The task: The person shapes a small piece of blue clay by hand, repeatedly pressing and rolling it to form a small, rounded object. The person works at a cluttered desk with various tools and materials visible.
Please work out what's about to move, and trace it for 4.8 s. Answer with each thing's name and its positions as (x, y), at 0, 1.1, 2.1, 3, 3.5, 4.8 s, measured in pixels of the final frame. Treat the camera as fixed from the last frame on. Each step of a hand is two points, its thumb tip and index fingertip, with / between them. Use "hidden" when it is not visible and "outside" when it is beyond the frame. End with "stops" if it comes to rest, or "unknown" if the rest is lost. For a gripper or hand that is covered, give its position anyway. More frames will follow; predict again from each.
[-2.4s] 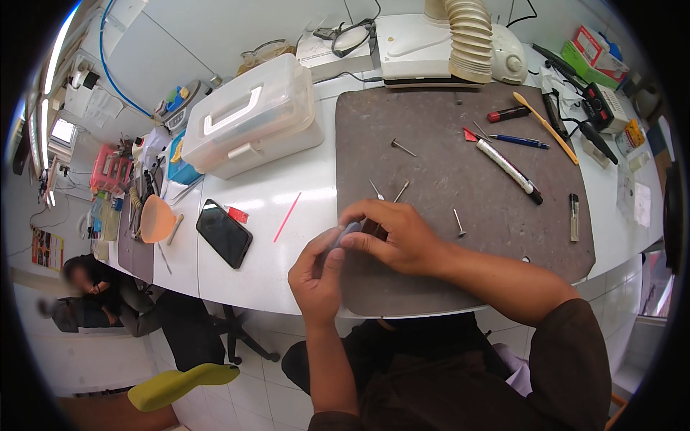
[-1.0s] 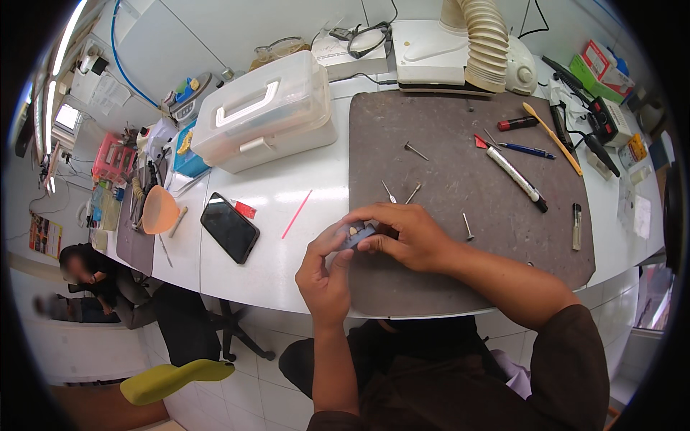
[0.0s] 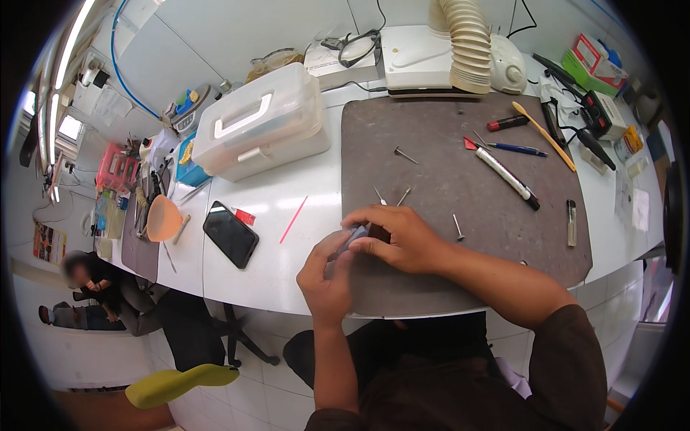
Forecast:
small blue-gray dental model: (353, 238) (342, 227) (354, 225) (363, 225) (359, 227) (365, 224)
left hand: (351, 250)/(342, 233) (326, 235)/(329, 224) (361, 234)/(349, 217) (363, 232)/(354, 217) (362, 236)/(338, 215) (362, 233)/(355, 216)
right hand: (357, 244)/(347, 222) (357, 220)/(343, 201) (374, 219)/(350, 205) (377, 223)/(361, 209) (381, 225)/(360, 207) (377, 229)/(360, 208)

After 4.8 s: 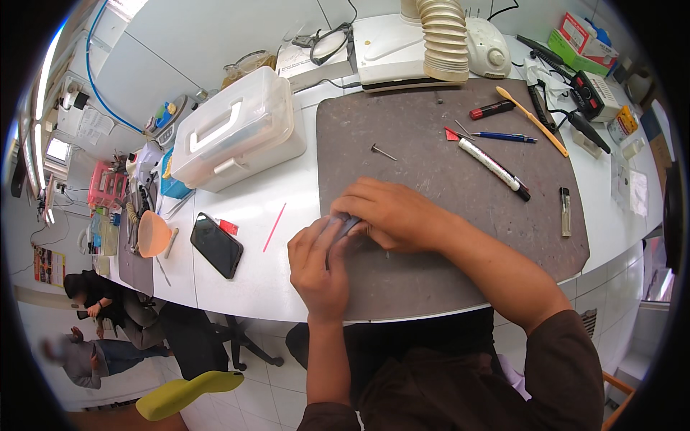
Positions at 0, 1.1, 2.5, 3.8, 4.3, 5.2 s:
small blue-gray dental model: (345, 227) (340, 236) (357, 156) (278, 83) (382, 131) (485, 126)
left hand: (343, 237)/(334, 220) (343, 244)/(326, 229) (355, 171)/(352, 144) (287, 211)/(302, 33) (316, 170)/(373, 98) (337, 142)/(468, 92)
right hand: (358, 231)/(338, 212) (360, 227)/(341, 221) (375, 164)/(363, 138) (445, 241)/outside (424, 224)/(478, 25) (427, 275)/(578, 7)

